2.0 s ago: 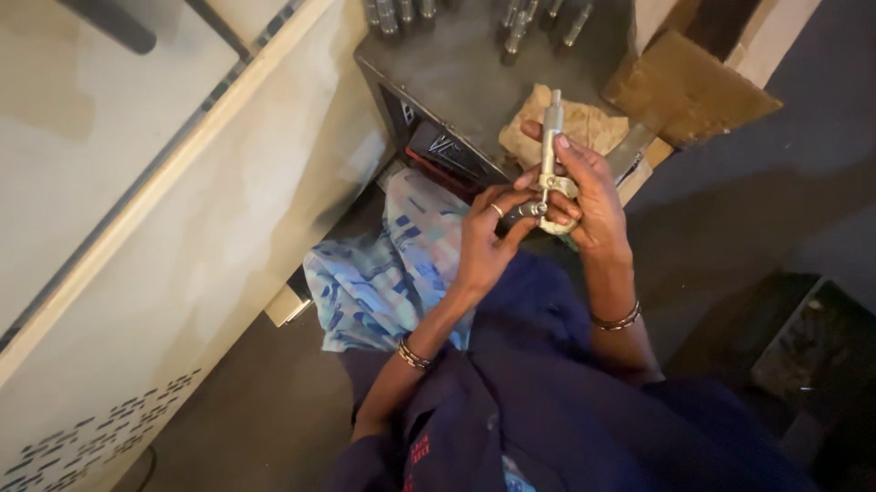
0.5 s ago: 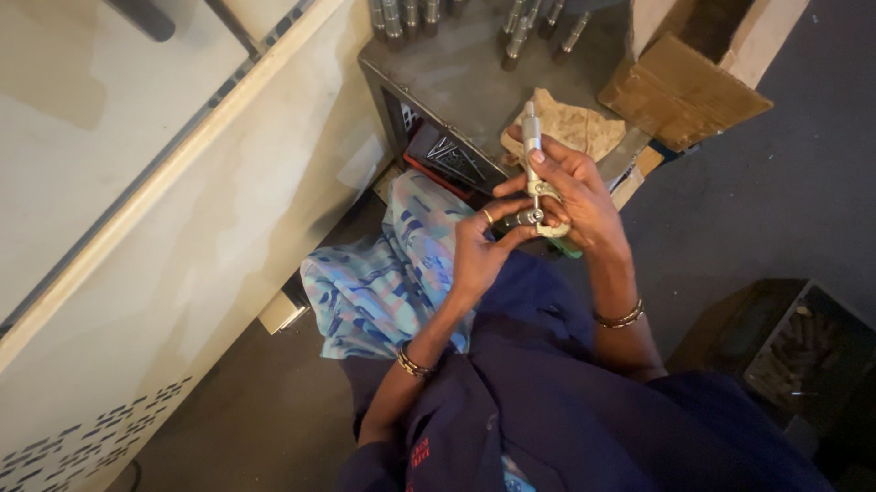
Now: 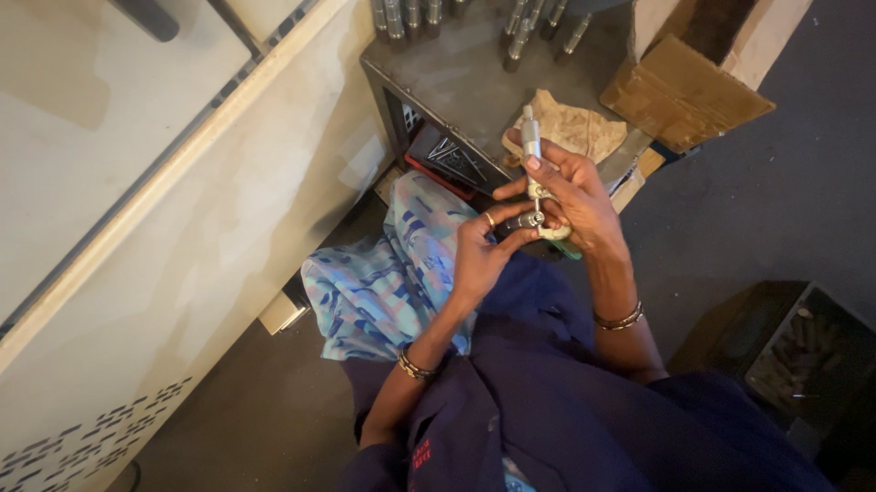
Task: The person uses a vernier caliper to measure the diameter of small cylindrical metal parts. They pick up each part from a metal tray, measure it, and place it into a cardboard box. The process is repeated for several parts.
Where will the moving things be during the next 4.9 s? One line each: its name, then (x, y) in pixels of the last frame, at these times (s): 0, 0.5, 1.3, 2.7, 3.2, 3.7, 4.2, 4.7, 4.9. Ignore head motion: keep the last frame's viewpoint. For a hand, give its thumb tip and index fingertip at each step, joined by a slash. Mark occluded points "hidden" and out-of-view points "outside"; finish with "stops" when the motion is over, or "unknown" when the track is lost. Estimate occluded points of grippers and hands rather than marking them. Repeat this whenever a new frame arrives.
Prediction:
silver micrometer: (534, 171) (531, 171) (536, 173) (532, 174) (534, 174) (529, 172) (540, 179) (545, 183) (547, 186)
right hand: (533, 157)/(513, 136) (530, 157)/(507, 136) (535, 156)/(518, 145) (541, 154)/(516, 139) (539, 152)/(517, 144) (539, 154)/(521, 153) (579, 149)/(530, 146) (626, 159)/(535, 148) (639, 169)/(537, 149)

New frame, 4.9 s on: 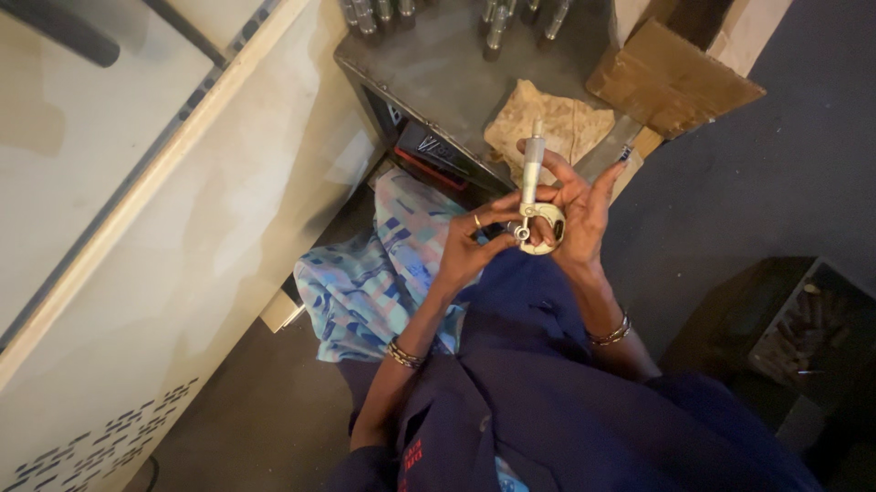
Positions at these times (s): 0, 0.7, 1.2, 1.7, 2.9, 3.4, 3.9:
silver micrometer: (530, 184) (530, 183) (530, 191) (585, 151) (576, 162) (563, 164) (561, 146)
cylindrical metal part: (517, 231) (518, 230) (516, 229) (524, 118) (547, 28) stops
cylindrical metal part: (407, 7) (407, 7) (407, 7) (407, 7) (396, 5) (431, 17) (471, 86)
left hand: (518, 240)/(520, 217) (519, 240)/(522, 217) (516, 238)/(518, 216) (531, 129)/(522, 113) (424, 20)/outside (435, 14)/(421, 5) (478, 86)/(476, 65)
right hand: (622, 166)/(520, 146) (618, 165)/(521, 146) (535, 168)/(519, 156) (603, 128)/(575, 116) (587, 140)/(564, 129) (571, 143)/(550, 131) (573, 123)/(551, 114)

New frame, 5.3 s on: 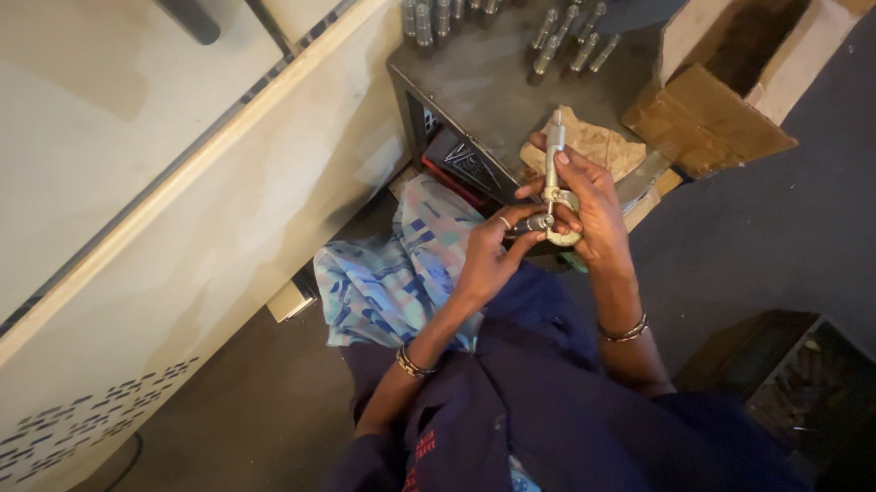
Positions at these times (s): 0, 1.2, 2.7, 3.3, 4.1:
silver micrometer: (552, 175) (554, 179) (555, 199) stops
cylindrical metal part: (532, 224) (537, 228) (538, 240) (539, 240) (538, 247)
left hand: (541, 233)/(537, 210) (541, 238)/(541, 213) (541, 249)/(542, 226) (540, 250)/(542, 226) (538, 256)/(541, 236)
right hand: (564, 152)/(535, 139) (568, 159)/(540, 145) (568, 176)/(539, 174) (569, 178)/(539, 172) (602, 181)/(543, 169)

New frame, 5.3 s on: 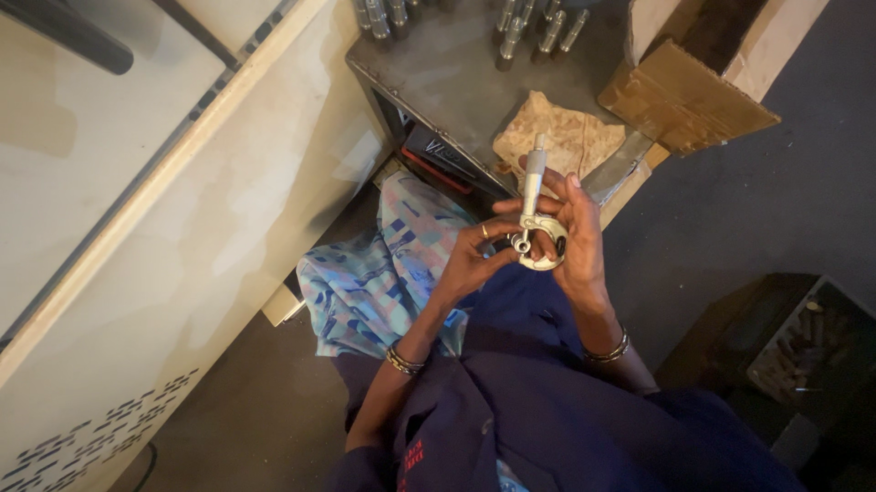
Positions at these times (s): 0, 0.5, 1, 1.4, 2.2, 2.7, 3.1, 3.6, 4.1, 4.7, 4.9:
silver micrometer: (530, 201) (539, 188) (583, 147) (576, 150) (572, 158) (576, 151) (579, 147) (560, 165) (552, 171) (555, 179) (556, 179)
cylindrical metal part: (519, 243) (522, 221) (560, 40) (562, 31) (543, 36) stops
cylindrical metal part: (378, 21) (378, 21) (378, 21) (378, 21) (378, 21) (388, 43) (492, 133) (531, 213) (528, 222) (536, 227) (538, 226)
left hand: (522, 256)/(526, 230) (523, 236)/(525, 212) (546, 76)/(542, 55) (553, 67)/(545, 49) (472, 60)/(456, 59) (401, 46)/(383, 50) (498, 146)/(491, 126) (533, 220)/(530, 198) (530, 228)/(528, 205) (535, 232)/(537, 210) (538, 235)/(540, 210)
right hand: (580, 176)/(522, 161) (557, 161)/(526, 158) (596, 125)/(583, 117) (585, 135)/(573, 137) (585, 134)/(569, 137) (585, 134)/(574, 130) (592, 128)/(581, 120) (580, 146)/(544, 131) (564, 152)/(536, 133) (566, 162)/(539, 139) (568, 164)/(542, 139)

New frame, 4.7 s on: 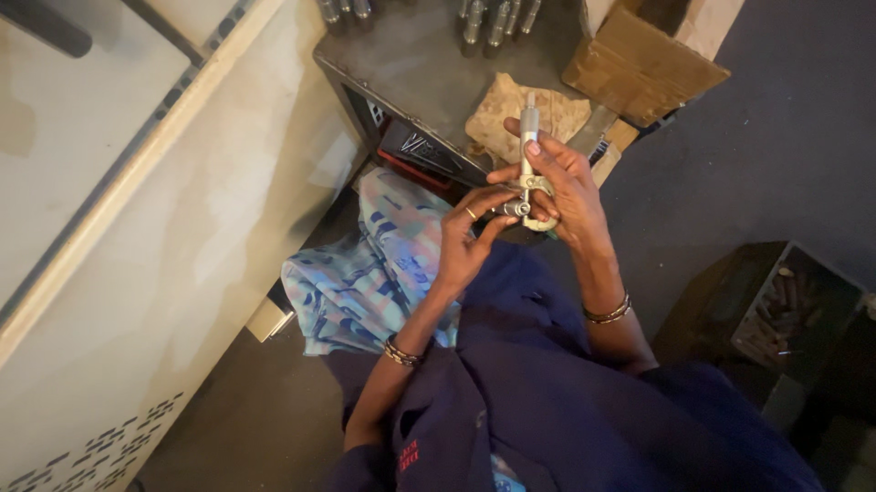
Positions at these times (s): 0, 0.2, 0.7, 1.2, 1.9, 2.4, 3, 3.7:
silver micrometer: (527, 161) (528, 161) (529, 163) (528, 162) (531, 82) (544, 46) (551, 87) (554, 100)
cylindrical metal part: (512, 209) (515, 209) (517, 212) (515, 211) (515, 146) (527, 119) (532, 147) (538, 158)
left hand: (513, 216)/(513, 194) (515, 219)/(516, 194) (519, 222)/(519, 196) (518, 223)/(519, 196) (513, 162)/(517, 128) (529, 136)/(532, 101) (530, 164)/(534, 134) (534, 175)/(541, 145)
right hand: (536, 143)/(509, 124) (538, 145)/(512, 123) (541, 143)/(515, 131) (537, 149)/(509, 129) (550, 51)/(519, 51) (555, 15)/(521, 3) (564, 61)/(534, 51) (572, 74)/(531, 67)

